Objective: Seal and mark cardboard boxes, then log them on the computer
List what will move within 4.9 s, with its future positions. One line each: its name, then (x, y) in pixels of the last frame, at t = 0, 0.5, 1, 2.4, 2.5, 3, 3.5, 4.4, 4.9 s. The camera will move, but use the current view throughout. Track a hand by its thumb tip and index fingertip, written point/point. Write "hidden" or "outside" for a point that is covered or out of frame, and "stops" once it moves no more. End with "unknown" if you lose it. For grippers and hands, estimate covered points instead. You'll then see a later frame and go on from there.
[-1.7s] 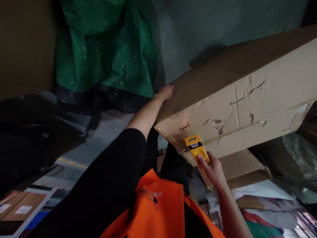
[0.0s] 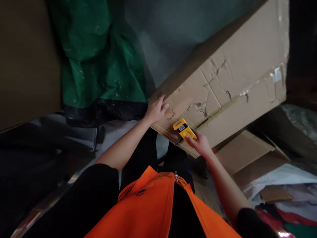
yellow tape dispenser: (184, 131) (191, 135) (202, 146) (203, 147) (202, 146) (208, 148) (202, 149) (205, 150) (228, 170)
left hand: (166, 104)/(165, 95) (175, 140)/(173, 130) (190, 156)/(191, 153) (245, 113)/(247, 100) (219, 124)/(216, 113) (182, 140)/(171, 138) (179, 141)/(167, 137) (187, 145)/(180, 138) (187, 144)/(180, 137)
right hand: (185, 135)/(190, 140) (193, 140)/(195, 139) (206, 151)/(206, 148) (206, 152)/(203, 150) (205, 152)/(203, 150) (210, 155)/(212, 154) (206, 156)/(206, 153) (207, 155)/(207, 154) (231, 176)/(231, 175)

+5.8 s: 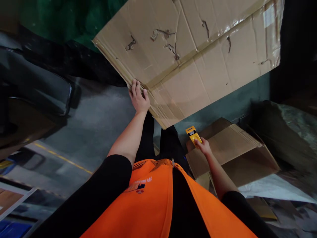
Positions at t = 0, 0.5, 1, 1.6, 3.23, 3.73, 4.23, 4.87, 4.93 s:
yellow tape dispenser: (194, 136) (191, 133) (192, 134) (193, 135) hidden (188, 129) (194, 136) (211, 135) (203, 123)
left hand: (145, 90)/(139, 82) (131, 31)/(119, 23) (185, 106)/(175, 91) (172, 94)/(162, 78) (179, 102)/(177, 88) (177, 126)/(179, 120) unknown

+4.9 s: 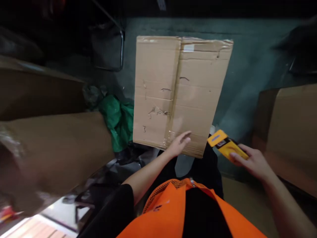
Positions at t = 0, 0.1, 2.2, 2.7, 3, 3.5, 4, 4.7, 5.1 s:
yellow tape dispenser: (227, 147) (203, 148) (153, 78) (200, 80) (243, 88) (249, 92) (234, 93) (230, 112) (229, 121)
left hand: (191, 142)/(194, 136) (175, 137)/(182, 133) (132, 69)/(138, 76) (147, 66)/(138, 65) (180, 74)/(165, 69) (195, 79)/(181, 72) (215, 86)/(202, 76) (233, 101)/(230, 89) (190, 82)/(179, 73)
right hand: (226, 153)/(230, 156) (204, 155)/(211, 157) (147, 78)/(162, 81) (197, 79)/(210, 84) (243, 87)/(251, 94) (255, 92)/(259, 98) (235, 95)/(240, 96) unknown

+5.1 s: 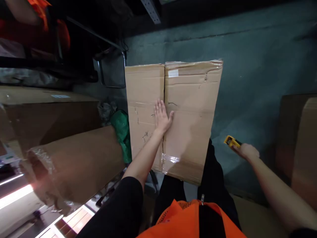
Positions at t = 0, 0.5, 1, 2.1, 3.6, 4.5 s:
yellow tape dispenser: (233, 143) (225, 146) (236, 160) (212, 186) (151, 181) (154, 177)
left hand: (176, 111)/(166, 100) (146, 109)/(135, 105) (223, 168)/(225, 151) (163, 154)/(162, 141) (161, 181)/(160, 183) unknown
right hand: (232, 145)/(238, 150) (224, 148)/(232, 151) (226, 157)/(236, 161) (208, 194)/(227, 198) (148, 188)/(150, 178) (152, 183)/(152, 177)

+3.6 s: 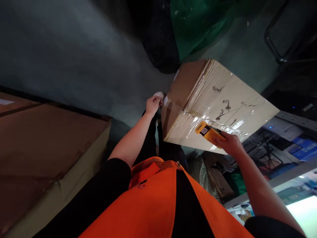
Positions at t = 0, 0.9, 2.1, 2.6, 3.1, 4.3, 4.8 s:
yellow tape dispenser: (211, 134) (202, 126) (227, 134) (249, 142) hidden hidden (266, 142)
right hand: (212, 137)/(219, 140) (203, 129)/(211, 134) (230, 138)/(231, 137) (251, 144)/(253, 145) unknown

